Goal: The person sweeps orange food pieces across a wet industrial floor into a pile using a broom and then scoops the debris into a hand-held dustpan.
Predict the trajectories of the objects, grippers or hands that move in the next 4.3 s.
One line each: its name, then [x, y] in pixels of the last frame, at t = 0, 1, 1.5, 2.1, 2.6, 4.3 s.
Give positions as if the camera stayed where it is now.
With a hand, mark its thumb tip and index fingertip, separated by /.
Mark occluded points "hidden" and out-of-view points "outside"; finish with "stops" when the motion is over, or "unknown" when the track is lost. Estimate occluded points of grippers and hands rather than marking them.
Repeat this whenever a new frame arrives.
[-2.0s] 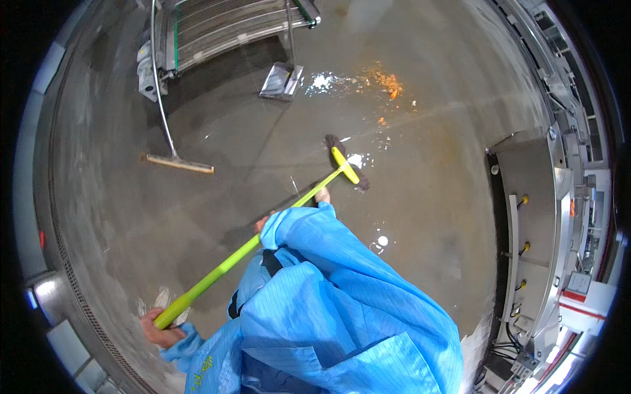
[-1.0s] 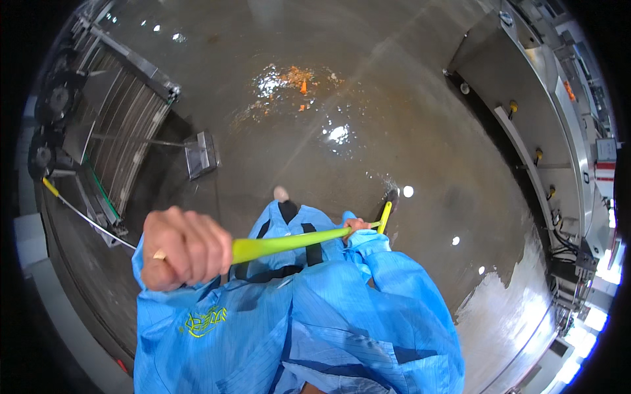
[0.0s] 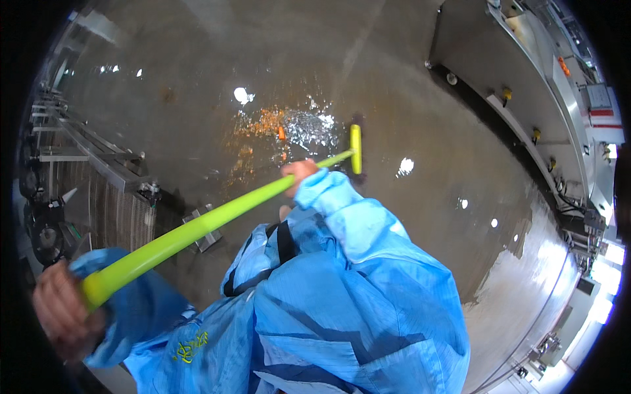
lime green broom: [264, 193] [324, 83] [285, 96] [231, 226] [220, 324] [122, 140]
orange food pieces: [267, 125] [267, 125] [267, 125] [232, 112] [269, 135] [269, 135]
right hand: [294, 186]/[297, 181] [309, 120]/[314, 114] [289, 111]/[285, 112] [254, 215]/[250, 210] [235, 305]/[234, 296] [156, 178]/[161, 167]

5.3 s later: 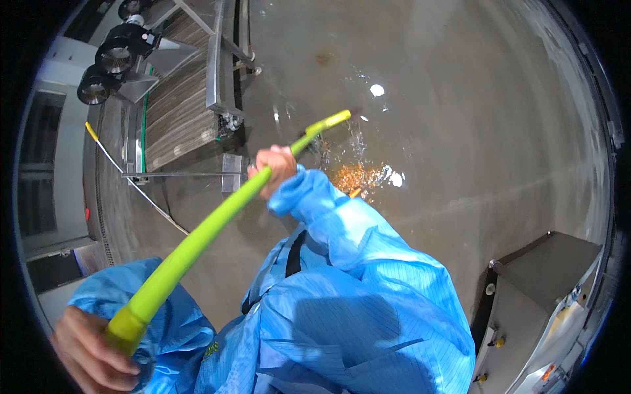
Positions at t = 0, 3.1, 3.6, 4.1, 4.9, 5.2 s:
lime green broom: [246, 192] [262, 359] [322, 352] [357, 380] [409, 386] [438, 358]
orange food pieces: [352, 178] [352, 178] [352, 178] [352, 178] [378, 229] [363, 210]
right hand: [253, 170]/[267, 173] [267, 330]/[272, 325] [323, 313]/[326, 309] [349, 351]/[352, 344] [408, 352]/[408, 350] [446, 306]/[448, 304]

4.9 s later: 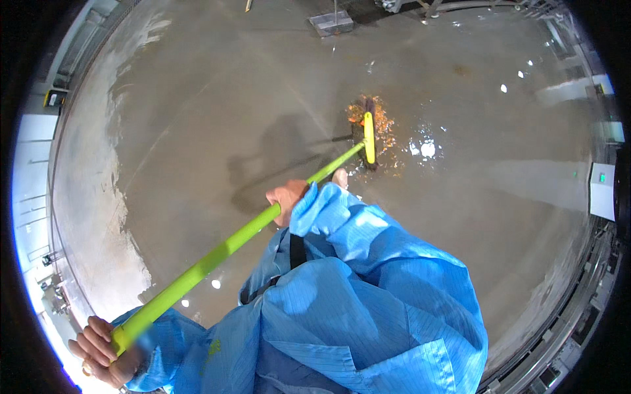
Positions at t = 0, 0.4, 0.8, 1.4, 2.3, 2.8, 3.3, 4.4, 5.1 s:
lime green broom: [254, 226] [314, 243] [361, 161] [345, 38] [324, 45] outside outside outside outside
orange food pieces: [376, 123] [373, 114] [373, 114] [385, 78] outside [401, 46] [371, 95] stops
left hand: [84, 352]/[93, 356] [199, 246]/[192, 240] [335, 18]/[309, 38] unknown
right hand: [279, 214]/[284, 211] [343, 238]/[347, 238] [365, 188]/[370, 186] [343, 85]/[347, 87] [317, 114]/[321, 115] [348, 28]/[351, 30] [309, 31]/[311, 33] [295, 5]/[294, 6] outside

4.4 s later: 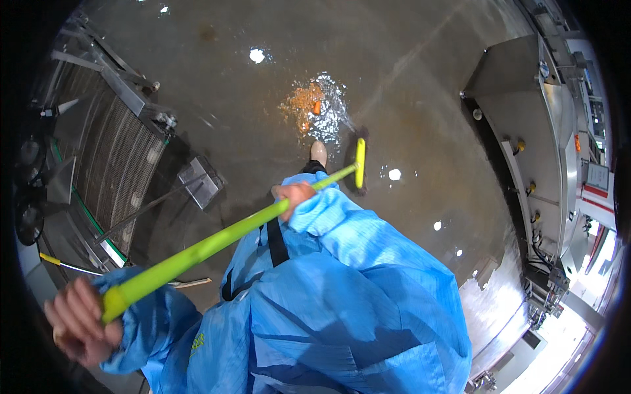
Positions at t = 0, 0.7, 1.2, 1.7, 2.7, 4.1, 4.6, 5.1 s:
lime green broom: [258, 218] [251, 175] [307, 111] [307, 70] [300, 62] [303, 96] [236, 91] [301, 103]
long-handled metal dustpan: [199, 182] [199, 182] [199, 182] [199, 182] [199, 182] [199, 182] [195, 188] [214, 209]
orange food pieces: [307, 102] [307, 102] [307, 102] [311, 86] [306, 87] [300, 109] stops
left hand: [64, 339]/[74, 334] [62, 326]/[61, 327] [168, 194]/[169, 206] unknown
right hand: [283, 203]/[287, 204] [259, 164]/[274, 166] [326, 108]/[327, 105] [303, 103]/[302, 99] [282, 107]/[292, 92] [353, 102]/[359, 98] [274, 91]/[266, 83] [349, 98]/[345, 95]

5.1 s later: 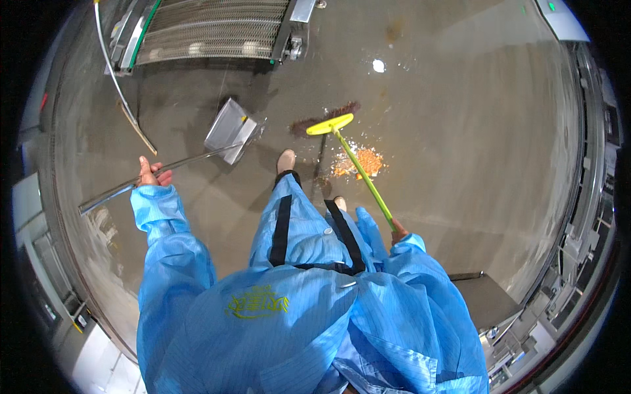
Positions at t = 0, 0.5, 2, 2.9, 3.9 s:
lime green broom: [369, 183] [401, 211] [382, 250] [338, 316] [371, 329]
long-handled metal dustpan: [229, 133] [231, 218] [277, 248] [287, 244] [285, 243]
orange food pieces: [361, 162] [361, 162] [325, 192] [322, 227] [296, 246]
left hand: [143, 157]/[155, 164] [197, 304]/[205, 299] [274, 332]/[273, 331] [273, 326]/[270, 324] [281, 331]/[281, 334]
right hand: [391, 226]/[391, 220] [430, 243]/[432, 244] [419, 275]/[421, 265] [366, 348]/[368, 341] [392, 354]/[395, 353]

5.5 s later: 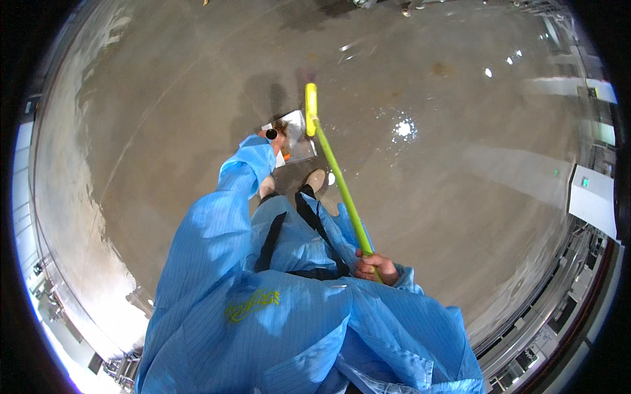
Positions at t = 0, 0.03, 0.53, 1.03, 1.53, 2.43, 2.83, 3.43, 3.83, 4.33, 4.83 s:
lime green broom: [343, 189] [348, 189] [374, 203] [348, 220] [361, 200] [439, 190] [445, 180] [513, 119] [499, 133] [446, 191] [460, 253]
long-handled metal dustpan: [292, 139] [291, 139] [276, 140] [270, 147] [284, 144] [345, 174] [321, 185] [324, 180] [343, 166] [386, 200] [406, 245]
orange food pieces: [282, 138] [281, 137] [268, 143] [263, 146] [276, 148] [341, 182] [319, 195] [319, 194] [337, 176] [374, 208] [394, 245]
left hand: [274, 143]/[270, 145] [272, 144]/[269, 146] [206, 180]/[208, 180] [202, 172]/[208, 178] [194, 192]/[202, 196] [205, 316]/[225, 303] [220, 332]/[238, 322] [256, 356]/[270, 344] [251, 336]/[265, 322] [250, 315]/[262, 308] [297, 311]/[287, 290]
right hand: [366, 256]/[358, 255] [370, 259]/[362, 257] [366, 241]/[367, 245] [346, 267]/[343, 268] [383, 274]/[384, 273] [443, 247]/[446, 235] [459, 192]/[457, 178] [520, 120]/[515, 111] [507, 139]/[503, 130] [457, 233]/[460, 219] [452, 311]/[462, 300]

